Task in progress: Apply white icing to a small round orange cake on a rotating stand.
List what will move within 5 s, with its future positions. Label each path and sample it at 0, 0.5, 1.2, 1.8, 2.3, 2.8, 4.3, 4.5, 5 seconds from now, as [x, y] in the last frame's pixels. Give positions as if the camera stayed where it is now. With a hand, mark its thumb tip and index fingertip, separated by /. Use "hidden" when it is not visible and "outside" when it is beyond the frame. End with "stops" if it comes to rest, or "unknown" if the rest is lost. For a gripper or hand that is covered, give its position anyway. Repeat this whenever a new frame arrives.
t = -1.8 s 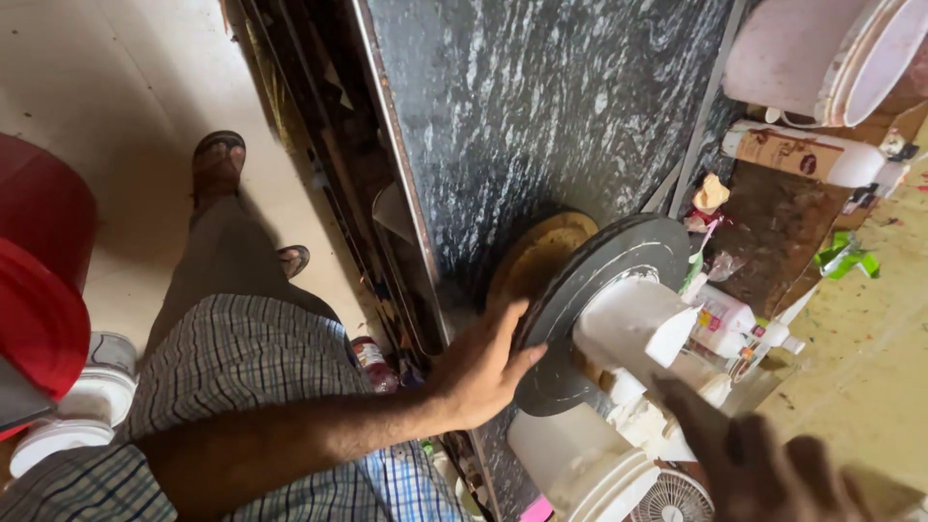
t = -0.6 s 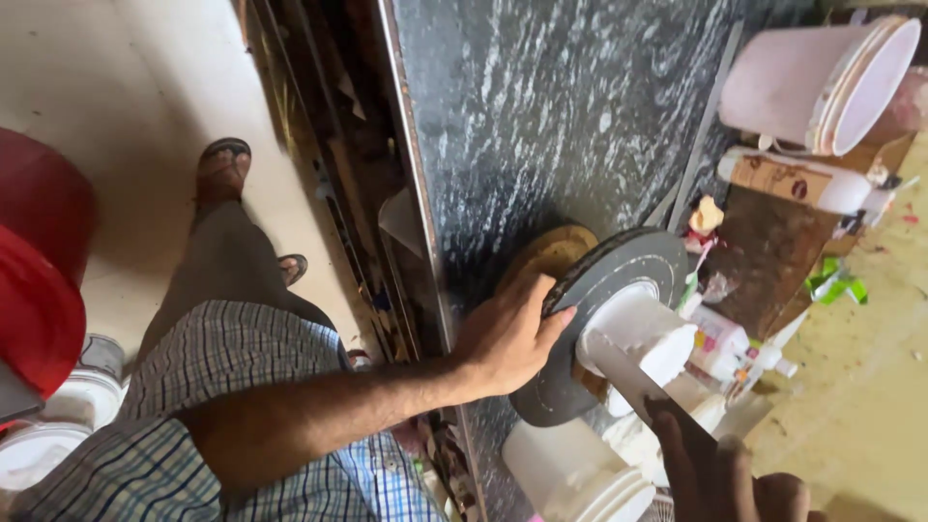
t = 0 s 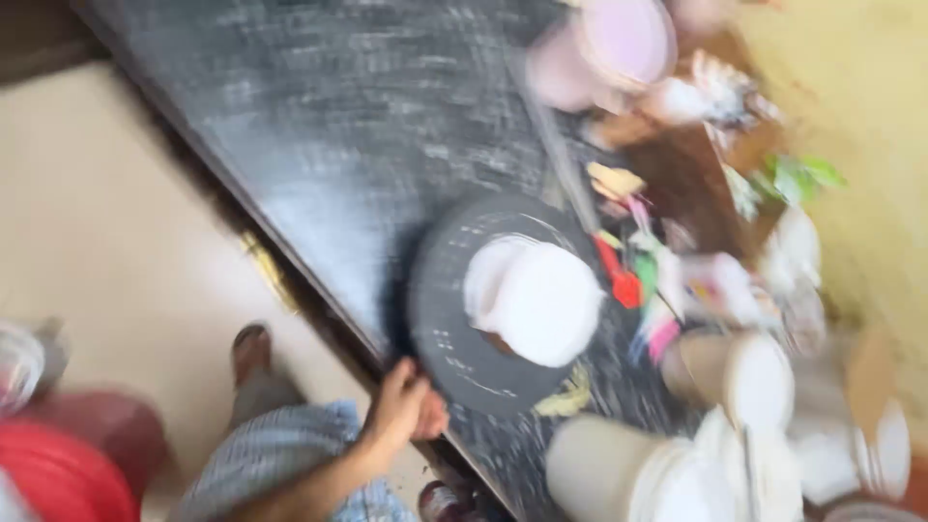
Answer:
dark round cake turntable: [508, 304] [508, 304] [508, 304] [508, 304] [508, 304] [506, 307] [485, 298] stops
small round white-iced cake: [535, 302] [535, 302] [535, 302] [535, 302] [535, 302] [535, 309] [507, 298] stops
long metal icing spatula: hidden hidden outside outside outside [565, 296] [504, 316] [508, 282] [528, 334]
white bucket of icing: [631, 476] outside outside outside [642, 485] stops
left hand: [434, 382]/[439, 379] outside/[673, 515] outside outside [526, 469]/[513, 441] [439, 340]/[422, 327] [422, 290]/[412, 265] [422, 303]/[409, 274] [433, 281]/[410, 255]

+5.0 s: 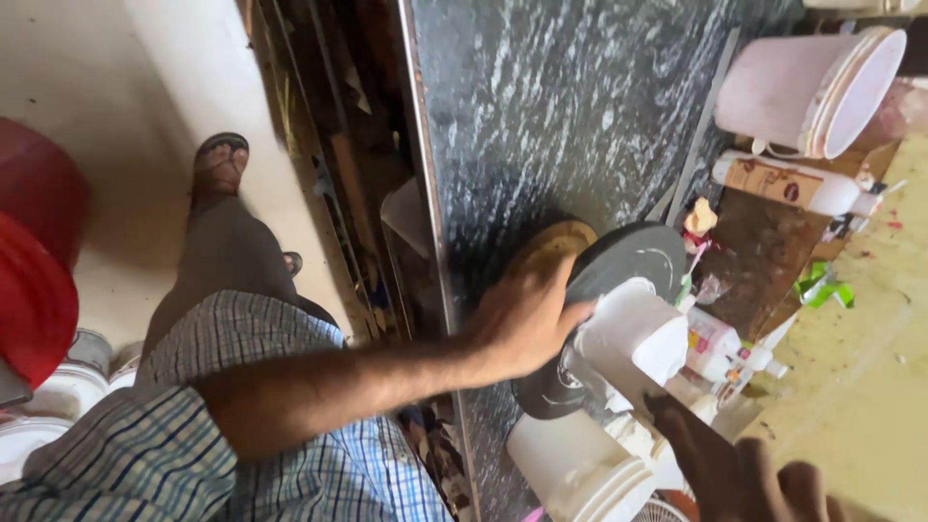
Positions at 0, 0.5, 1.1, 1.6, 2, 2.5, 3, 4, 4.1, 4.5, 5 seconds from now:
dark round cake turntable: [599, 320] [598, 317] [599, 316] [602, 318] [606, 316] [609, 318] [604, 324] [540, 282] [536, 279] [531, 279] [573, 344]
small round white-iced cake: [629, 342] [628, 340] [630, 336] [632, 337] [641, 339] [640, 342] [635, 347] [570, 292] [566, 288] [562, 289] [606, 360]
long metal icing spatula: [638, 389] [640, 370] [641, 377] [650, 369] [641, 377] [639, 385] [609, 433] outside outside outside outside
left hand: [586, 302]/[564, 252] [568, 318]/[546, 282] [567, 313]/[549, 277] [586, 267]/[558, 209] [586, 264]/[547, 223] [561, 310]/[533, 293] [588, 293]/[557, 271] [552, 289]/[513, 266] [548, 287]/[509, 260] [550, 279]/[510, 261] [519, 420]/[505, 369]
right hand: [712, 474]/[686, 412] [750, 452]/[688, 390] [724, 457]/[691, 399] [737, 454]/[687, 385] [698, 471]/[682, 402] [711, 468]/[673, 407] [690, 508]/[684, 479] outside outside outside unknown

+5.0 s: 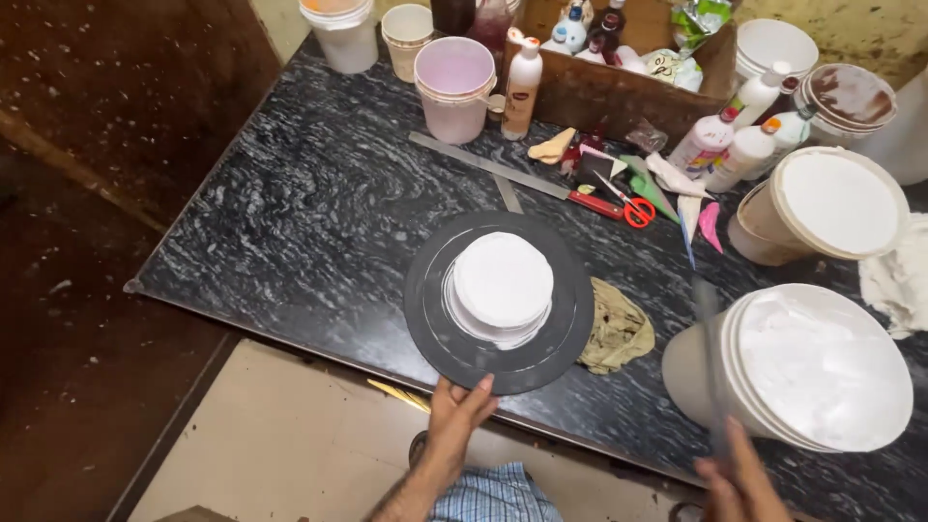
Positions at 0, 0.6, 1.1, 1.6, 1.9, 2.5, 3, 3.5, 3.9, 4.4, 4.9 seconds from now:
long metal icing spatula: [753, 464] [570, 320] [508, 305] [507, 312] [563, 304] [554, 306] [556, 304] [544, 302] [487, 316] [534, 321] [526, 330]
left hand: [483, 377]/[472, 363] [421, 345]/[421, 329] [456, 391]/[453, 370] [436, 375]/[429, 348] [471, 407]/[469, 389] [448, 391]/[437, 362] [433, 380]/[421, 346] [445, 396]/[434, 366] [396, 337]/[404, 327] [408, 293]/[416, 295] [438, 382]/[433, 357]

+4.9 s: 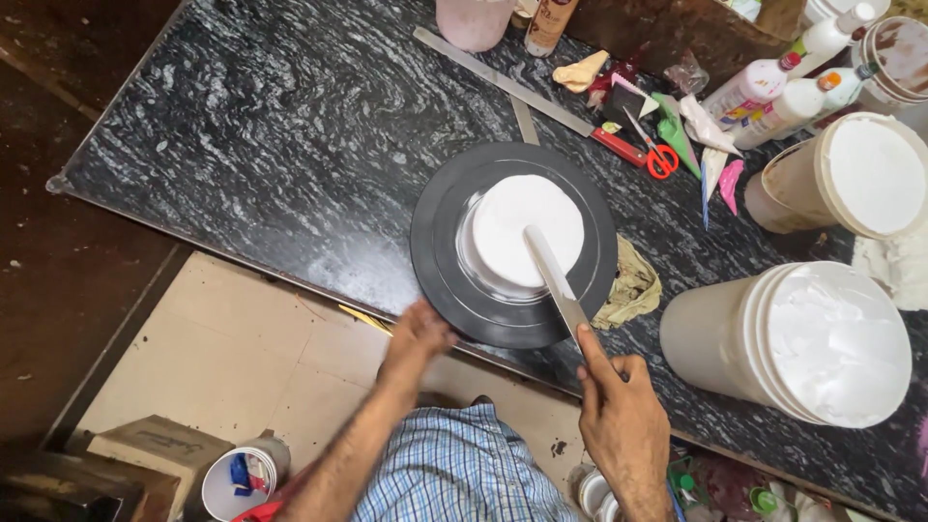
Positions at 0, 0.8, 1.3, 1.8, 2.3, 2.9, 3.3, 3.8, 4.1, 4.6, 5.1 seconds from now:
long metal icing spatula: [558, 287] [571, 271] [560, 274] [570, 273] [587, 272] [553, 284] [546, 278] [594, 255] [548, 262] [588, 268] [504, 267]
left hand: [445, 330]/[437, 302] [419, 304]/[417, 269] [475, 360]/[468, 329] [434, 324]/[428, 290] [410, 233]/[422, 236] [433, 319]/[412, 280] [475, 378]/[478, 332] [439, 299]/[436, 281] [463, 332]/[456, 310] [429, 250]/[430, 259] [494, 371]/[464, 328]
right hand: [584, 373]/[582, 330] [591, 352]/[593, 310] [575, 354]/[575, 311] [583, 352]/[585, 312] [599, 347]/[602, 306] [571, 363]/[572, 320] [562, 357]/[563, 311] [597, 337]/[601, 295] [566, 340]/[569, 297] [599, 344]/[603, 301] [528, 349]/[528, 300]

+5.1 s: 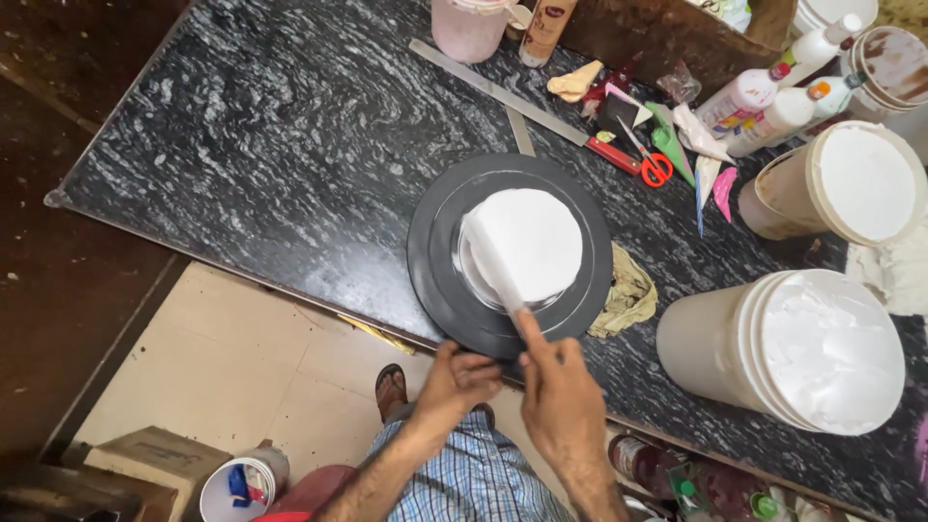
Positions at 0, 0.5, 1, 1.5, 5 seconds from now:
long metal icing spatula: [502, 280] [852, 378] outside outside hidden
white bucket of icing: [783, 349] [783, 349] [826, 352] [824, 428] [764, 387]
black rectangular scraper: [616, 116] [616, 116] [616, 116] hidden [673, 277]
left hand: [493, 383]/[463, 340] [506, 399]/[506, 372] [850, 336]/[778, 326] [899, 499]/[846, 438] unknown
right hand: [526, 362]/[526, 313] [797, 450]/[839, 411] outside outside [678, 286]/[680, 271]

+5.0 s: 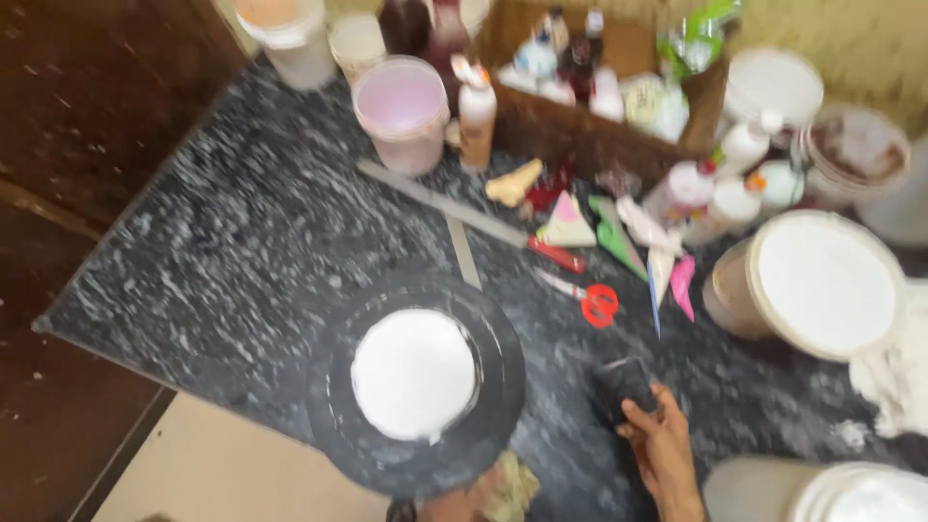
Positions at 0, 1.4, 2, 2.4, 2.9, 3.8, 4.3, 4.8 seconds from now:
small round white-iced cake: [415, 373] [412, 381] [397, 385] [400, 385] [406, 383] [412, 381] [404, 383] [411, 379]
black rectangular scraper: [625, 389] outside [464, 497] [433, 464] [437, 446] [446, 444] [439, 450] [442, 451]
right hand: [628, 400]/[635, 381] outside [503, 515]/[496, 483] [465, 486]/[453, 461] [469, 474]/[459, 448] [472, 480]/[466, 448] [463, 483]/[458, 451] [462, 484]/[459, 452]

